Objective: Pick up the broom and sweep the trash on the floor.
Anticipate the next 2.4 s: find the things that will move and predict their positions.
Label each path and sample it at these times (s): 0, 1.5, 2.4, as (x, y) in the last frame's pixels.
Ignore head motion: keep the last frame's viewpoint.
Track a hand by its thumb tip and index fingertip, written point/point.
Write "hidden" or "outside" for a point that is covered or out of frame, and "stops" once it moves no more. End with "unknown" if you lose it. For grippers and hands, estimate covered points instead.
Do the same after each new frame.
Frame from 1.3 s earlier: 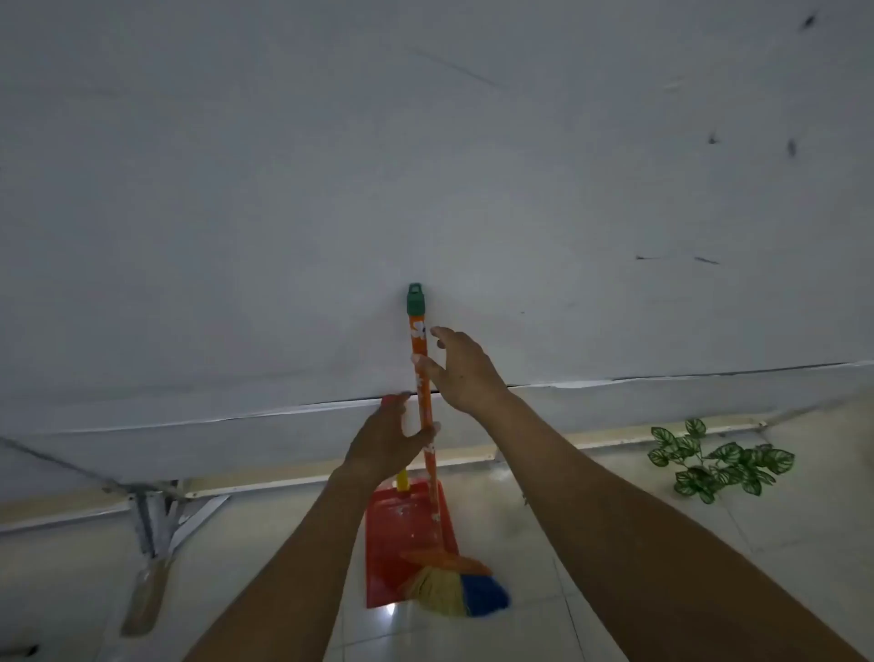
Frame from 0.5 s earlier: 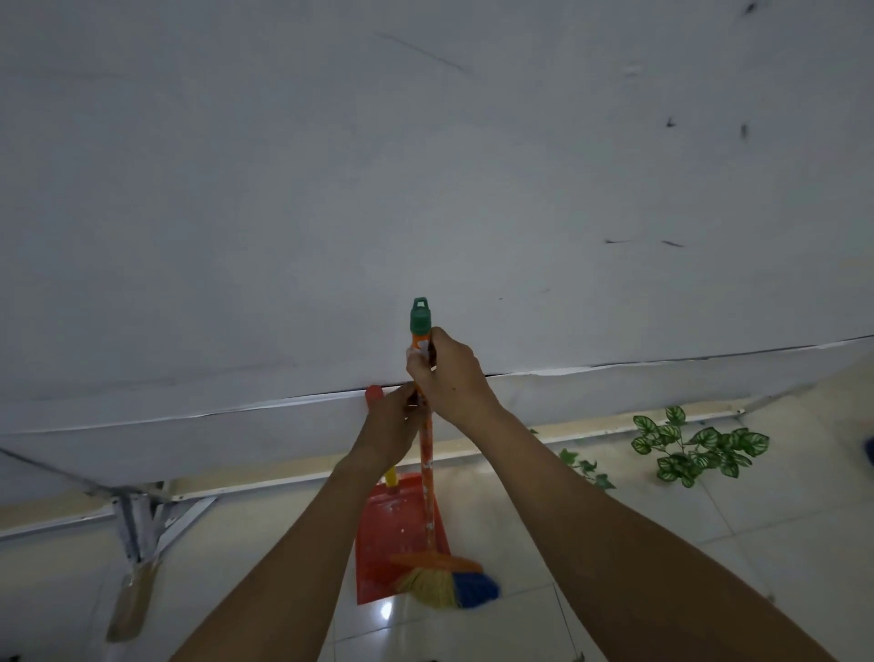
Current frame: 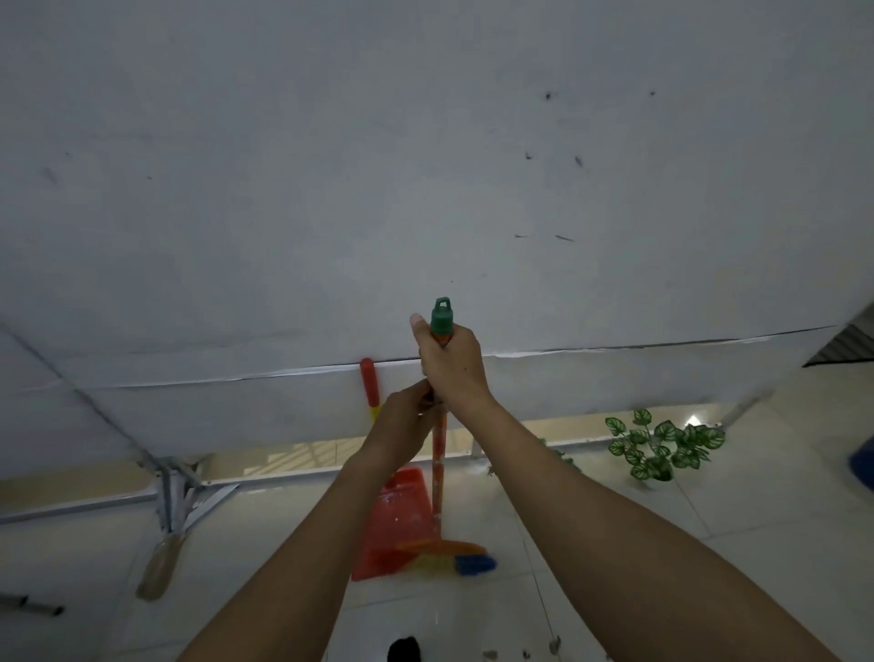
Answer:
broom with orange handle: (440, 444) outside outside
left hand: (441, 402)/(446, 396) outside outside
right hand: (415, 315)/(420, 349) outside outside

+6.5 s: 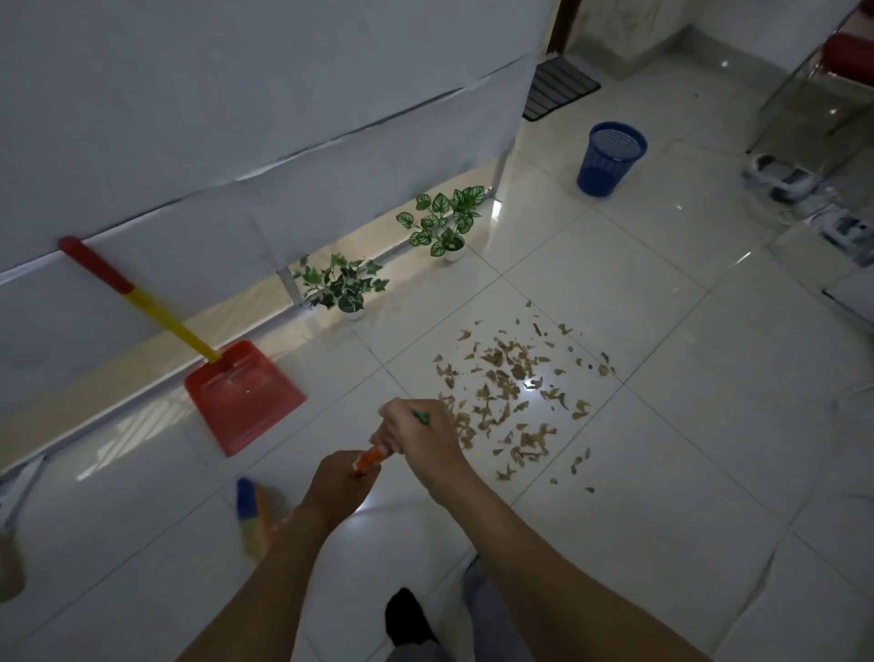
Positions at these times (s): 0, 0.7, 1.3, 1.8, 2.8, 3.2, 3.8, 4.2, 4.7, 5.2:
broom with orange handle: (328, 491) (553, 350) (544, 278) (493, 278) (498, 301) (629, 327) (657, 367) (612, 520) (743, 400) (818, 322)
pile of dry leaf scraps: (508, 389) (580, 304) (595, 261) (595, 261) (595, 261) (657, 303) (646, 379) (646, 379) (664, 353) (685, 320)
left hand: (386, 456)/(378, 476) (553, 364)/(558, 369) (541, 298)/(534, 302) (496, 313)/(493, 309) (504, 326)/(497, 327) (612, 341)/(619, 353) (626, 360)/(643, 372) (571, 479)/(587, 505) (692, 388)/(708, 399) (732, 321)/(757, 334)
right hand: (378, 414)/(399, 441) (617, 275)/(637, 296) (640, 184)/(659, 207) (545, 219)/(550, 230) (585, 231)/(596, 249) (702, 265)/(722, 287) (764, 287)/(813, 320) (694, 419)/(748, 450) (820, 334)/(857, 354) outside

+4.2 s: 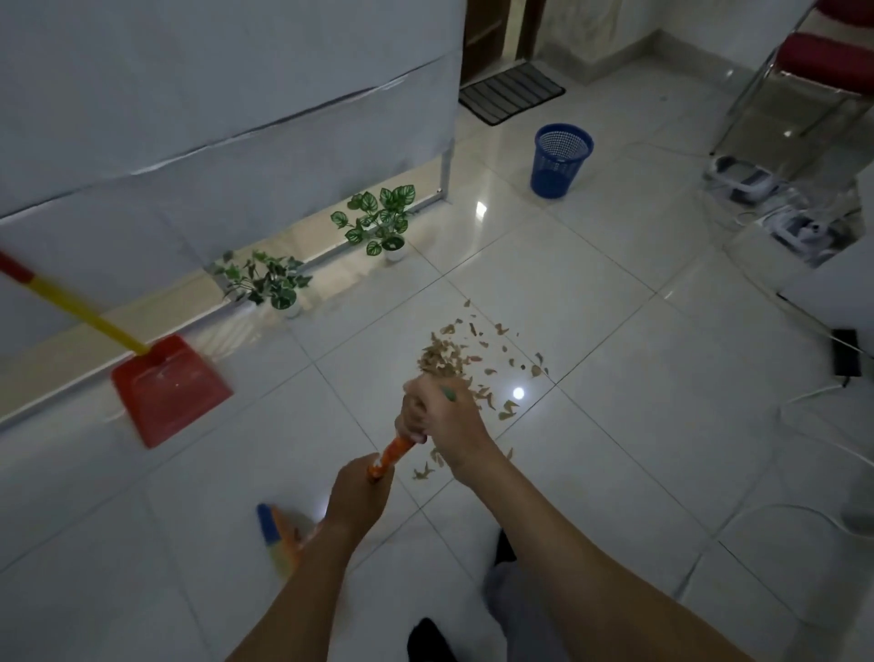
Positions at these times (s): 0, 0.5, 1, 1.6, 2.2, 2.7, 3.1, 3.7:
broom with orange handle: (355, 497) (527, 381) (585, 298) (574, 397) (646, 298) (551, 351) (486, 359) (608, 237)
pile of dry leaf scraps: (451, 363) (493, 339) (527, 307) (527, 307) (561, 303) (556, 338) (556, 338) (615, 239)
left hand: (381, 464)/(378, 488) (525, 375)/(531, 385) (554, 305)/(567, 317) (541, 399)/(559, 408) (612, 304)/(622, 303) (528, 336)/(533, 357) (475, 374)/(481, 378) (598, 259)/(601, 266)
right hand: (403, 389)/(435, 419) (555, 306)/(586, 326) (656, 197)/(703, 213) (588, 307)/(630, 312) (689, 214)/(740, 221) (607, 233)/(661, 251) (543, 300)/(569, 312) (653, 188)/(678, 197)

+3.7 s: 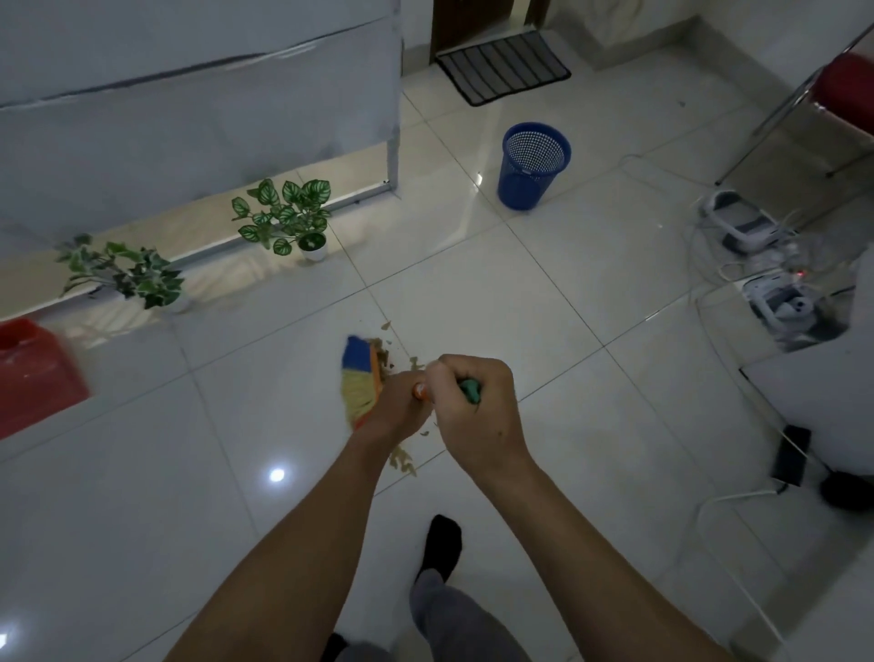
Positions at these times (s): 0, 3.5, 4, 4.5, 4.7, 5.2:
broom with orange handle: (404, 393) (105, 414) (250, 300) (376, 286) (390, 287) (433, 334)
pile of dry leaf scraps: (399, 410) (291, 319) (291, 319) (376, 346) (388, 355) (415, 388)
right hand: (435, 368)/(449, 408) (166, 369)/(188, 399) (305, 283)/(303, 312) (425, 233)/(413, 263) (480, 234)/(464, 278) (497, 286)/(497, 322)

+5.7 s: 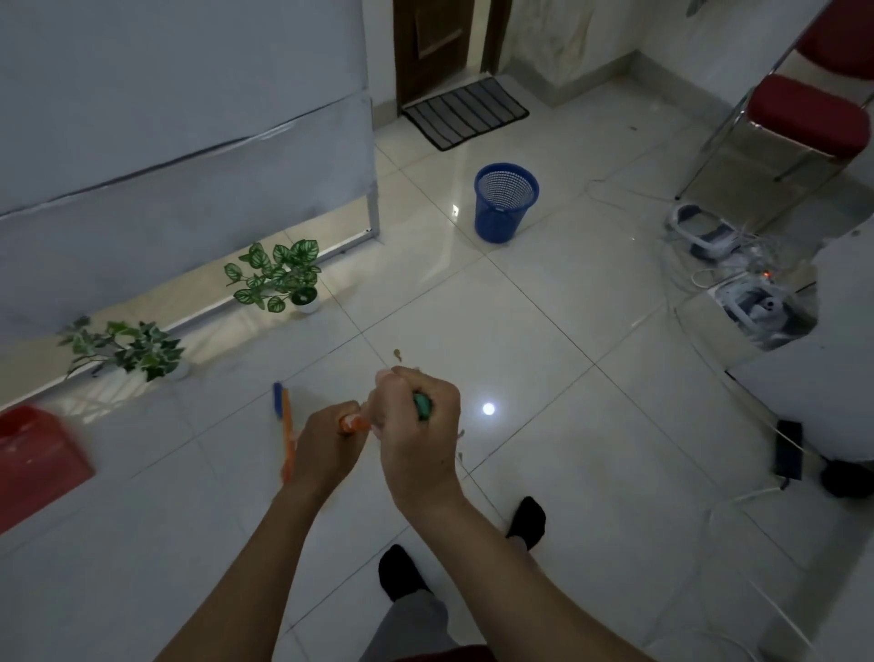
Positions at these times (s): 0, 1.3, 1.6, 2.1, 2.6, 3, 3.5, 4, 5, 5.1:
broom with orange handle: (329, 430) (490, 366) (486, 424) (515, 332) (495, 244) (480, 265) (418, 354) (487, 283) (259, 548) (211, 558)
pile of dry leaf scraps: hidden (444, 394) (444, 394) (444, 394) (441, 307) (443, 304) (443, 304) (514, 284) (409, 377) (409, 377)
left hand: (359, 416)/(353, 444) (470, 361)/(488, 367) (462, 401)/(483, 416) (490, 337)/(509, 336) (478, 261)/(486, 241) (462, 264)/(480, 277) (416, 361)/(427, 370) (479, 284)/(486, 301) (303, 461)/(300, 477) (264, 471)/(251, 468)
right hand: (381, 378)/(382, 431) (548, 284)/(571, 306) (532, 328)/(573, 348) (517, 245)/(548, 241) (508, 182)/(529, 186) (512, 158)/(553, 155) (461, 277)/(480, 299) (517, 217)/(542, 228) (197, 482)/(297, 515) (84, 494)/(207, 563)

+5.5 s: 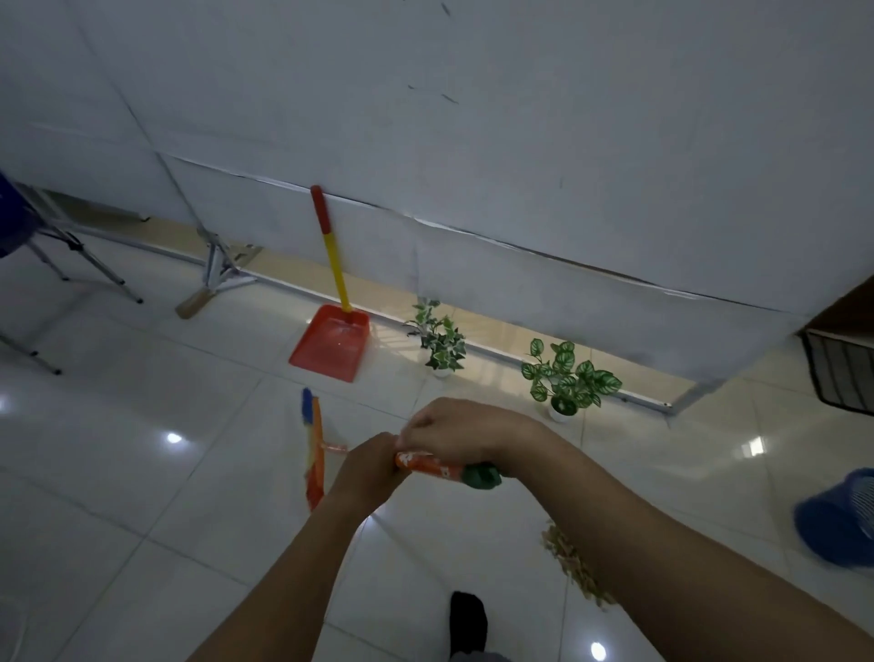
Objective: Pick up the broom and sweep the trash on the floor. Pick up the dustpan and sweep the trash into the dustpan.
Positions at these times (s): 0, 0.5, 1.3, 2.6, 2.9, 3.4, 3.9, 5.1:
broom with orange handle: (369, 456) (313, 372) (312, 278) (308, 224) (304, 224) (297, 238) (295, 258) (234, 399)
red dustpan with yellow handle: (333, 340) (333, 340) (333, 340) (337, 339) (338, 344) (324, 368) (314, 375) (301, 432)
left hand: (410, 458)/(404, 457) (346, 386)/(346, 391) (290, 287)/(296, 277) (314, 200)/(324, 191) (310, 207)/(317, 205) (290, 232)/(291, 235) (252, 255)/(256, 261) (131, 406)/(131, 413)
right hand: (401, 440)/(406, 453) (347, 382)/(343, 390) (330, 291)/(322, 290) (279, 235)/(298, 242) (273, 234)/(304, 235) (272, 245)/(299, 248) (267, 272)/(297, 268) (226, 434)/(251, 430)

